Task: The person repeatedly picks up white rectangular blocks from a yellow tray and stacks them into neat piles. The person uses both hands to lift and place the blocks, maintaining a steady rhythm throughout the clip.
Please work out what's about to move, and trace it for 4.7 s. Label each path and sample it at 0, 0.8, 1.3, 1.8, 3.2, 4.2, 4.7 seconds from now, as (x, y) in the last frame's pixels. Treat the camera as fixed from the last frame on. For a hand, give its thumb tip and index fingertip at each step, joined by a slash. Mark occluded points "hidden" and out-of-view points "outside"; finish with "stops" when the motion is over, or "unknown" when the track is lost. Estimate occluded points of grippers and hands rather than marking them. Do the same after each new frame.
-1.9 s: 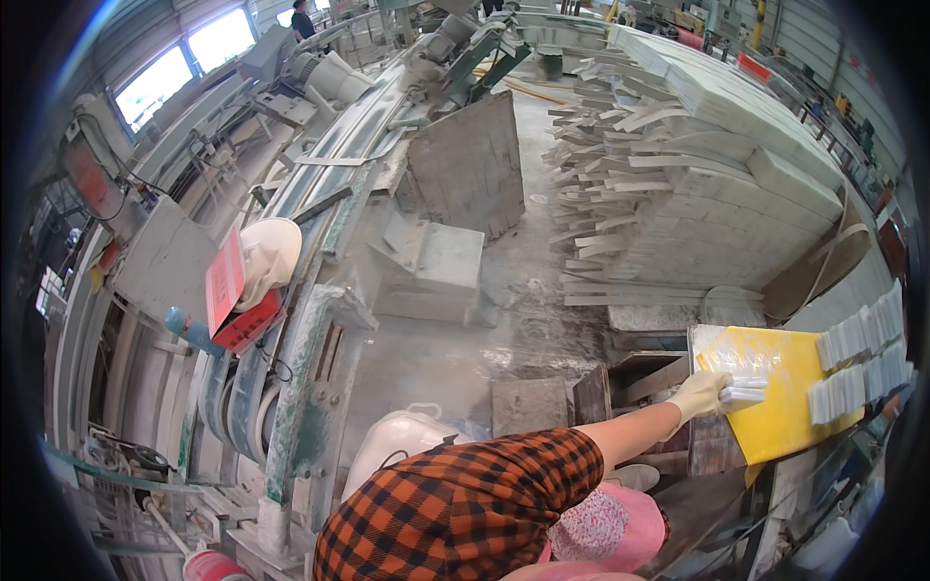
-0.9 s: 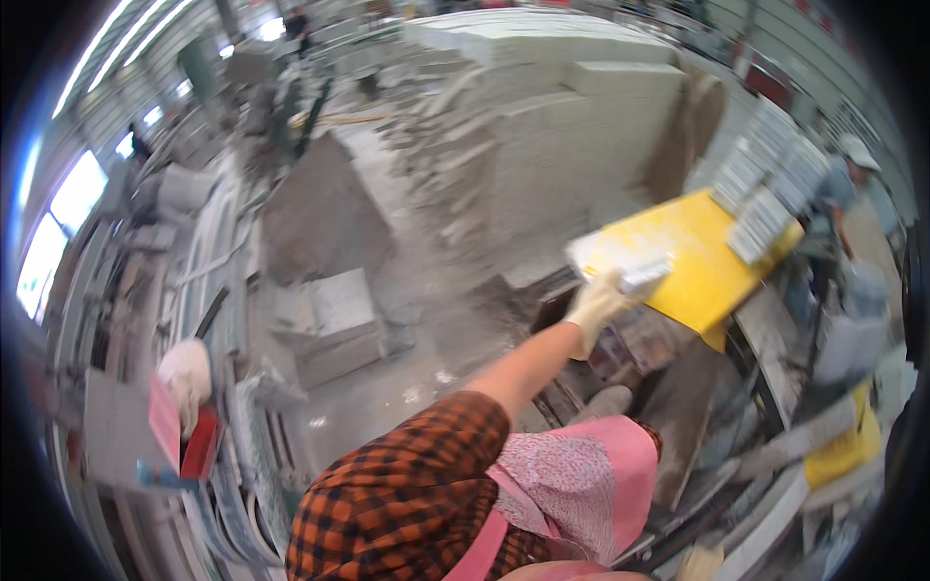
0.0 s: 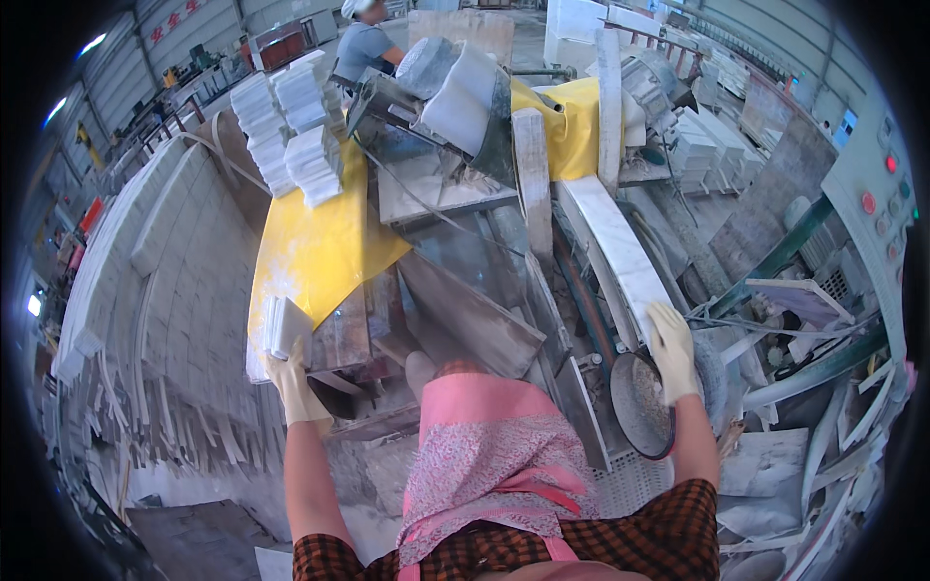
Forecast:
few white marble tiles: (654, 312) (658, 313) (643, 283) (638, 248) hidden hidden hidden
left hand: (297, 337)/(272, 331) (298, 337)/(277, 329) (299, 340)/(275, 331) (311, 336)/(291, 339) (319, 332)/(289, 341) (313, 339)/(275, 346) (312, 339)/(274, 346)
right hand: (649, 331)/(648, 308) (659, 341)/(663, 308) (641, 317)/(643, 275) (630, 261)/(639, 241) (520, 299)/(522, 275) (608, 328)/(611, 330) (608, 329)/(611, 330)

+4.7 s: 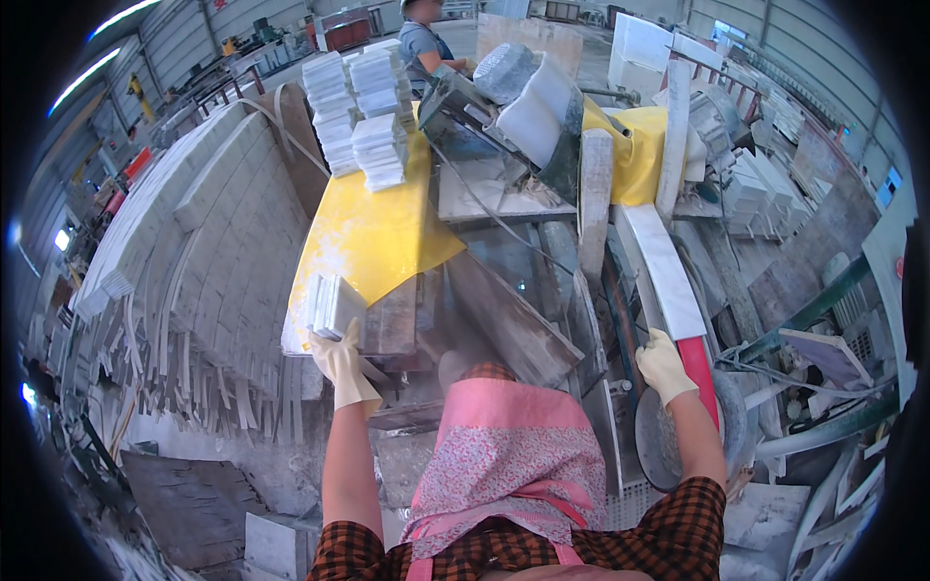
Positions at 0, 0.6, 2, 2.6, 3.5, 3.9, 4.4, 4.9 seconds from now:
stack of white marble tiles: (334, 308) (333, 308) (328, 313) (341, 305) (356, 298) (348, 299) (326, 309) (329, 303)
few white marble tiles: (684, 320) (684, 320) (680, 294) (634, 234) hidden hidden hidden hidden
left hand: (354, 321)/(312, 321) (354, 322)/(311, 323) (343, 322)/(325, 322) (362, 320)/(318, 330) (386, 327)/(326, 317) (377, 320)/(322, 321) (356, 319)/(320, 316) (350, 324)/(302, 302)
right hand: (643, 357)/(645, 359) (641, 356)/(644, 359) (667, 313)/(673, 283) (635, 240)/(640, 236) (340, 318)/(355, 297) (481, 299)/(488, 267) (641, 351)/(644, 346) (638, 344)/(645, 347)

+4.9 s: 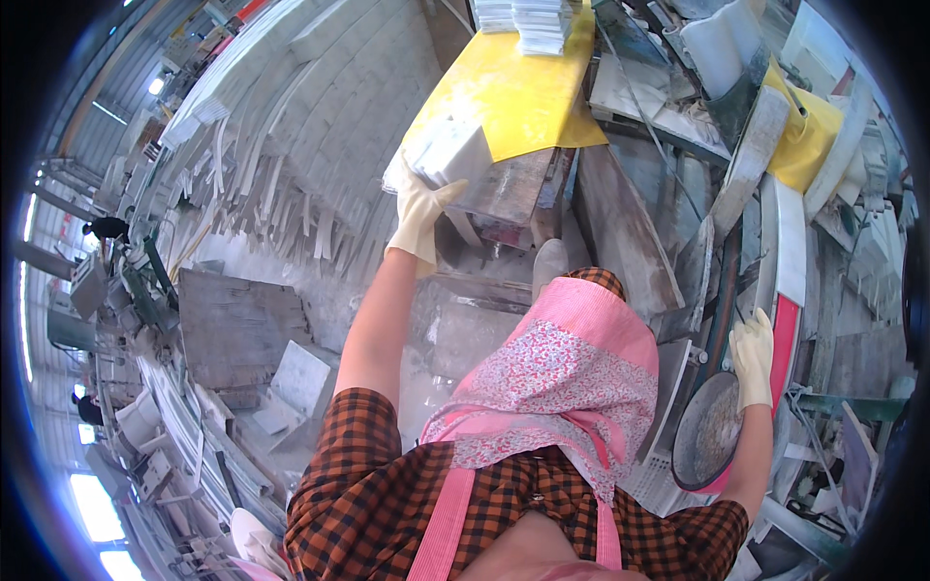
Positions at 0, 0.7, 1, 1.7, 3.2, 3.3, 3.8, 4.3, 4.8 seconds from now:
stack of white marble tiles: (448, 154) (459, 150) (460, 148) (449, 160) (452, 171) (453, 170) (425, 173) (485, 3) outside
left hand: (465, 181)/(417, 146) (468, 160)/(417, 125) (468, 159)/(422, 126) (448, 170)/(408, 160) (463, 196)/(421, 171) (466, 192)/(425, 175) (420, 155)/(415, 165) outside/(483, 9) outside
right hand: (735, 329)/(738, 336) (737, 330)/(738, 339) (738, 333)/(738, 341) (672, 226)/(661, 211) (455, 138)/(445, 143) (454, 142)/(445, 146) (504, 148)/(504, 124) stops

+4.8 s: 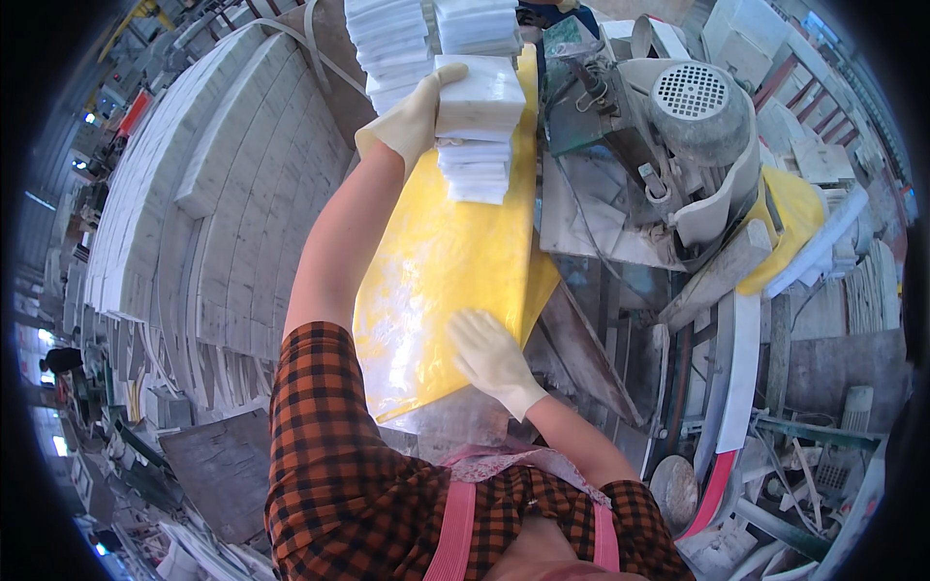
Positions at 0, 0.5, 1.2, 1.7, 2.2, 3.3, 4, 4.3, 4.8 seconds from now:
stack of white marble tiles: (478, 96) (481, 97) (491, 97) (476, 97) (478, 97) (476, 123) stops
stack of white marble tiles: hidden hidden hidden hidden hidden (716, 452) (731, 426) (732, 408) (692, 381)
left hand: (463, 68)/(469, 80) (469, 80)/(448, 100) (452, 68)/(460, 86) (448, 77)/(458, 87) (441, 78)/(448, 86) (512, 354)/(515, 342) (502, 352)/(507, 342) (512, 359)/(515, 347) (531, 358)/(529, 343)
right hand: (458, 355)/(454, 326) (458, 355)/(454, 326) (545, 79)/(523, 78) (498, 93)/(497, 83) (516, 90)/(517, 80) (699, 483)/(726, 463) (718, 442)/(734, 422) (718, 424)/(734, 400) (695, 379)/(697, 363)

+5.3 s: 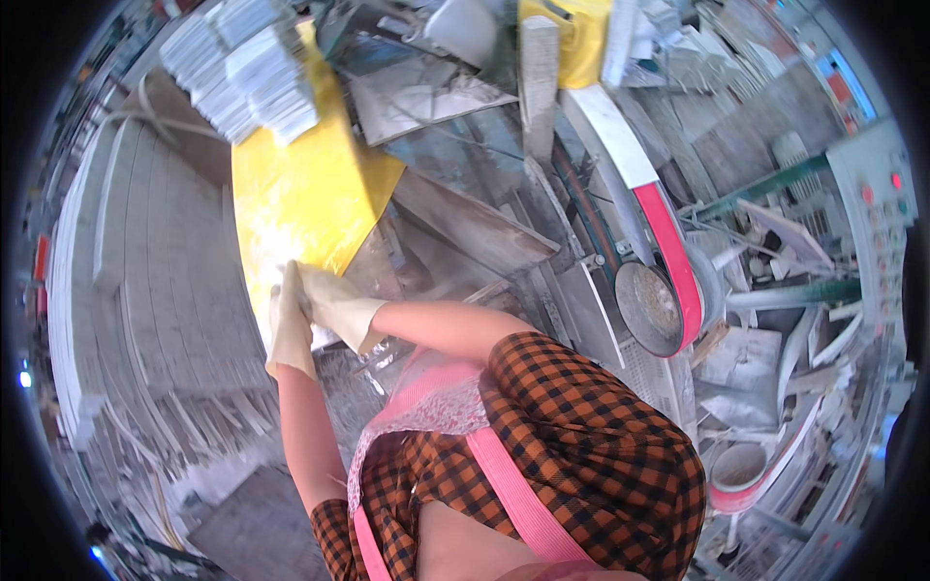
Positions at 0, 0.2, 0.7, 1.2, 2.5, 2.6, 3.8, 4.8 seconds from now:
stack of white marble tiles: (298, 290) (309, 285) (290, 291) (284, 301) (313, 271) (316, 266) (289, 283) (293, 270)
few white marble tiles: (635, 168) (635, 168) (637, 176) (632, 150) (323, 247) (317, 253) hidden hidden
few white marble tiles: hidden hidden hidden hidden hidden hidden (599, 130) (639, 199)
left hand: (286, 259)/(297, 267) (292, 263)/(290, 266) (277, 266)/(274, 269) (265, 281)/(262, 286) (292, 238)/(291, 246) (292, 237)/(291, 243) (280, 263)/(261, 266) (285, 246)/(266, 249)
right hand: (288, 281)/(286, 276) (341, 296)/(325, 267) (633, 200)/(630, 167) (622, 171)/(625, 144) (327, 227)/(327, 214) (314, 240)/(316, 226) (560, 98)/(586, 92) (646, 221)/(644, 181)

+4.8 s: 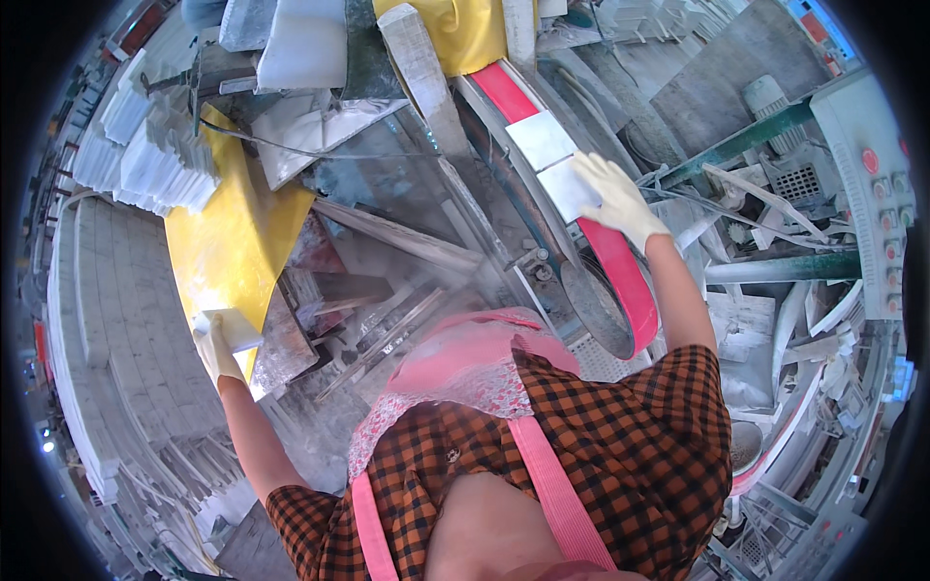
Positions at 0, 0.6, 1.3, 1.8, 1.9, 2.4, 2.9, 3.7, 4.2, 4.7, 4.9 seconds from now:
stack of white marble tiles: (230, 330) (228, 331) (228, 334) (247, 318) (246, 321) (240, 321) (232, 319) (254, 325) (237, 338) (139, 239) (115, 153)
few white marble tiles: (571, 186) (541, 146) (534, 147) (331, 194) (272, 252) hidden hidden hidden hidden hidden hidden
left hand: (215, 312)/(206, 314) (215, 316)/(208, 314) (217, 317)/(211, 314) (234, 294)/(220, 310) (224, 297)/(219, 308) (207, 310)/(217, 307) (192, 314)/(214, 302) (254, 301)/(238, 317) (230, 345)/(238, 343) (122, 256)/(139, 246) (93, 158)/(116, 158)
right hand: (582, 211)/(575, 163) (565, 172)/(562, 143) (550, 167)/(537, 123) (330, 181)/(333, 182) (268, 240)/(274, 241) (258, 352)/(233, 304) (259, 339)/(245, 299) (279, 353)/(257, 307) (255, 314)/(240, 292) (266, 302)/(252, 282) (261, 303)/(247, 283)

